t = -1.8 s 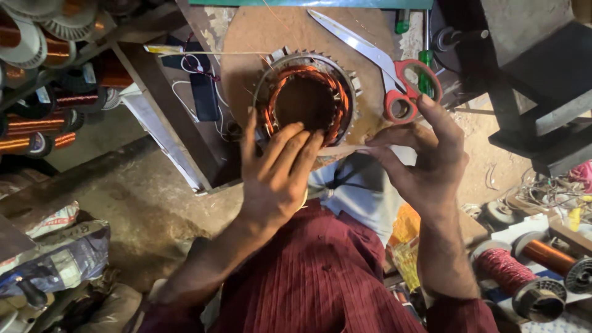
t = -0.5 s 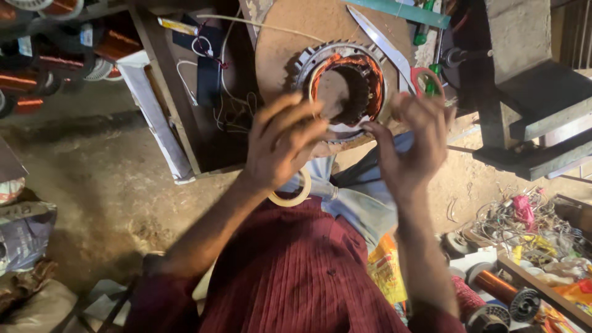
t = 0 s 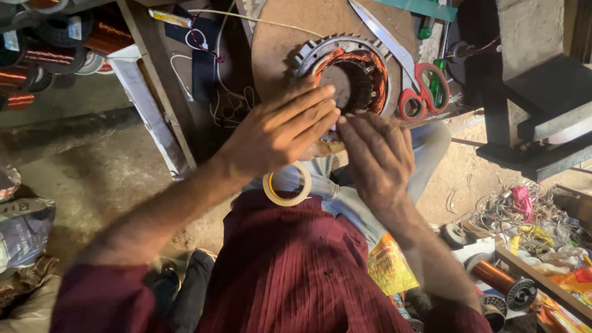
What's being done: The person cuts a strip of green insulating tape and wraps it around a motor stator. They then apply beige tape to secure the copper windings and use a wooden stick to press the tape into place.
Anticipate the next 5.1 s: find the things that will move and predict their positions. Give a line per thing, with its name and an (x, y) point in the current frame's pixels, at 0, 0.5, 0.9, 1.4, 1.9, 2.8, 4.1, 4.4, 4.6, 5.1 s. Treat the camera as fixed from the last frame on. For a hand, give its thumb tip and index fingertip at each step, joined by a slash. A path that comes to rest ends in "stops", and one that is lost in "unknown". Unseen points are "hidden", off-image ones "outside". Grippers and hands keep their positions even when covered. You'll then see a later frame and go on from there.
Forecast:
motor stator with copper windings: (346, 87) (342, 88) (337, 85) (344, 94) (342, 97) (344, 103) stops
roll of beige masking tape: (287, 183) (287, 183) (287, 183) (287, 183) (287, 183) (308, 186) (283, 195) (284, 194) (289, 181) (293, 188)
strip of beige masking tape: (331, 135) (342, 128) (360, 119) (383, 106) stops
strip of beige masking tape: hidden hidden hidden hidden hidden hidden hidden hidden (327, 192) (352, 156)
left hand: (319, 125)/(335, 107) (317, 132)/(327, 113) (366, 130)/(363, 118) (334, 143)/(338, 133) (326, 144)/(338, 128) (313, 215)/(318, 187) (307, 209)/(306, 195) (303, 200)/(303, 190) (303, 206)/(309, 188) (344, 174)/(354, 122)
right hand: (347, 139)/(344, 121) (360, 128)/(357, 122) (403, 109)/(397, 97) (342, 157)/(343, 149) (343, 147)/(345, 134) (340, 188)/(343, 185) (317, 210)/(315, 201) (327, 213)/(327, 208) (355, 192)/(355, 182) (356, 159)/(392, 126)

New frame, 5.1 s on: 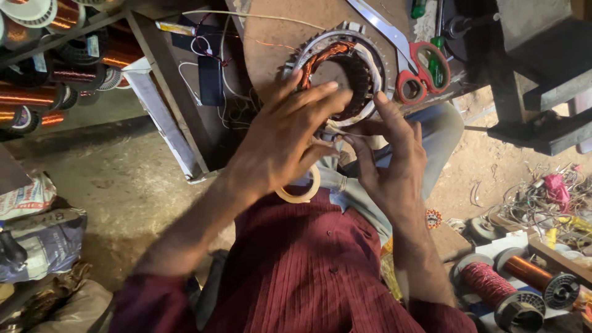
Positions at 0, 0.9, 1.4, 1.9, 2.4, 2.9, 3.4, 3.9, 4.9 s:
motor stator with copper windings: (337, 80) (335, 81) (327, 82) (323, 79) (324, 79) (323, 76) (322, 80) (331, 86) (332, 90)
strip of beige masking tape: (344, 132) (351, 130) (359, 124) (332, 103) (328, 98) (322, 107) (317, 115) (342, 131) (342, 131)
left hand: (338, 153)/(338, 93) (322, 120)/(331, 113) (321, 132)/(335, 116) (299, 124)/(305, 113) (301, 131)/(308, 113) (293, 119)/(305, 103) (294, 114)/(304, 103) (335, 141)/(340, 101) (298, 116)/(269, 81)
right hand: (351, 137)/(381, 96) (386, 153)/(402, 129) (382, 138)/(422, 109) (346, 118)/(368, 90) (349, 134)/(350, 119) (332, 135)/(320, 108) (356, 109)/(347, 102) (356, 137)/(354, 133) (308, 131)/(317, 125)

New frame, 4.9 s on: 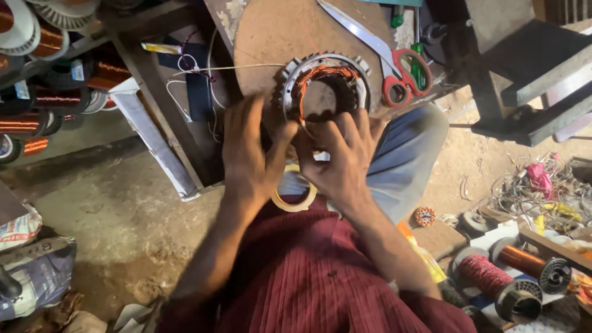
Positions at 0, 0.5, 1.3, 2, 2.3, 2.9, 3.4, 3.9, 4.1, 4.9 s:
red-handled scissors: (388, 58) (388, 58) (388, 58) (388, 58) (388, 58) (386, 69) (390, 152) (296, 186) (265, 158) (362, 152)
long thin cream insulation sleeve: (233, 67) (244, 54) hidden hidden hidden hidden (218, 96) (269, 87) (264, 90) (276, 65)
left hand: (294, 125)/(263, 93) outside/(344, 24) (163, 84)/(194, 93) (225, 112)/(220, 108) (201, 69)/(188, 67) (207, 101)/(193, 98) (188, 142)/(175, 136) (232, 110)/(229, 100) (230, 116)/(224, 102) (255, 124)/(238, 95)
right hand: (303, 138)/(312, 132) (369, 109)/(378, 96) (369, 132)/(369, 115) (379, 110)/(390, 83) (383, 106)/(388, 95) (406, 100)/(407, 92) (389, 174)/(389, 159) (309, 231)/(303, 204) (264, 194)/(265, 181) (353, 159)/(360, 144)

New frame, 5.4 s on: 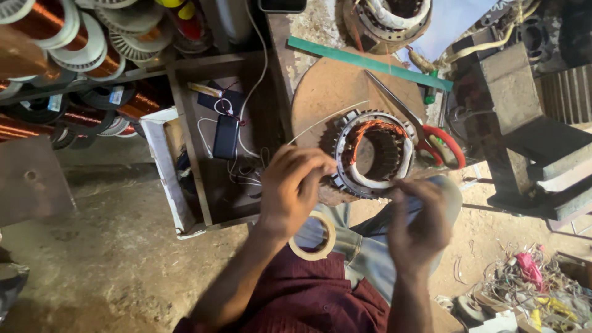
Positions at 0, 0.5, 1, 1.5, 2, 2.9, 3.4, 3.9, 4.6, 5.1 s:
short cream sleeve piece: (275, 169) (253, 184) (288, 187) (290, 193) hidden hidden (366, 190) (336, 185) stops
left hand: (327, 163)/(330, 158) (259, 185)/(257, 176) (288, 191)/(288, 171) (290, 197)/(290, 179) (334, 231)/(347, 213) (355, 194)/(363, 190) (352, 203)/(361, 196) (332, 205)/(340, 199) (336, 213)/(345, 207) (331, 212)/(342, 202)
right hand: (395, 189)/(404, 177) (341, 209)/(350, 203) (350, 216)/(359, 209) (346, 217)/(355, 211) (340, 231)/(352, 220) (378, 225)/(381, 219) (374, 202)/(382, 191) (347, 220)/(356, 197) (374, 223)/(376, 215) (358, 216)/(361, 197)

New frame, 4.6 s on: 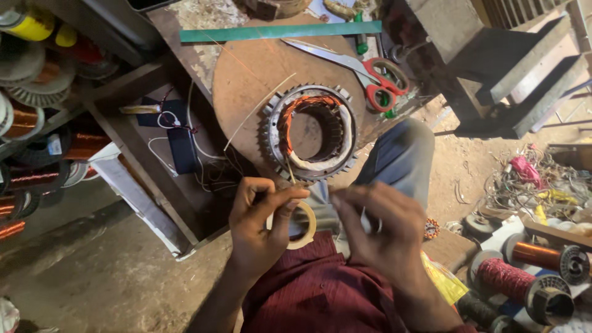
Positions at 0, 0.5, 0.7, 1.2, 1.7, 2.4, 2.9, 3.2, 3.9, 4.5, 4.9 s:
red-handled scissors: (361, 70) (361, 70) (361, 70) (361, 70) (360, 66) (439, 163) (266, 209) (257, 190) (378, 113) (358, 34) (358, 34)
long thin cream insulation sleeve: (256, 107) (256, 107) (256, 107) (256, 107) (256, 107) (250, 130) (234, 139) (242, 140) (252, 122) stops
short cream sleeve piece: hidden hidden hidden hidden hidden hidden hidden hidden hidden (337, 223) (225, 191)
left hand: (297, 199)/(303, 190) (294, 199)/(300, 185) (296, 203)/(297, 189) (299, 208)/(304, 195) (298, 202)/(304, 190) (234, 152)/(229, 145) (211, 155)/(195, 140) (214, 154)/(201, 140) (260, 135)/(258, 125) (313, 216)/(324, 211) (236, 193)/(219, 181)
right hand: (335, 198)/(334, 190) (318, 196)/(312, 177) (322, 211)/(322, 194) (316, 195)/(309, 200) (387, 97)/(383, 72) (432, 180)/(446, 160) (274, 254)/(264, 235) (251, 225)/(259, 220) (392, 151)/(395, 126) (348, 187)/(332, 181) (321, 194)/(328, 181)

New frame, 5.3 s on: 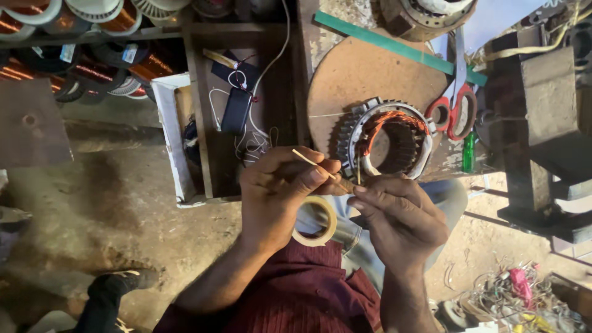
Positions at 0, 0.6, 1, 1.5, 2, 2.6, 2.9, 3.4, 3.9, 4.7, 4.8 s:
short cream sleeve piece: (314, 164) (299, 164) (305, 167) (300, 163) (317, 179) (366, 156) (366, 172) (365, 199) (366, 184) (368, 160) (367, 158)
left hand: (319, 173)/(315, 158) (307, 172)/(303, 156) (311, 175)/(309, 159) (308, 173)/(304, 156) (332, 188)/(331, 176) (355, 173)/(374, 158) (356, 175)/(375, 156) (352, 182)/(378, 161) (364, 199)/(379, 188) (361, 202)/(386, 186) (362, 201)/(384, 187)
right hand: (354, 197)/(365, 186) (344, 199)/(354, 188) (344, 199)/(353, 189) (344, 198)/(351, 190) (335, 196)/(362, 166) (400, 238)/(396, 240) (422, 232)/(414, 237) (375, 217)/(387, 208) (377, 199)/(384, 188) (388, 204)/(398, 195) (388, 204)/(394, 192)

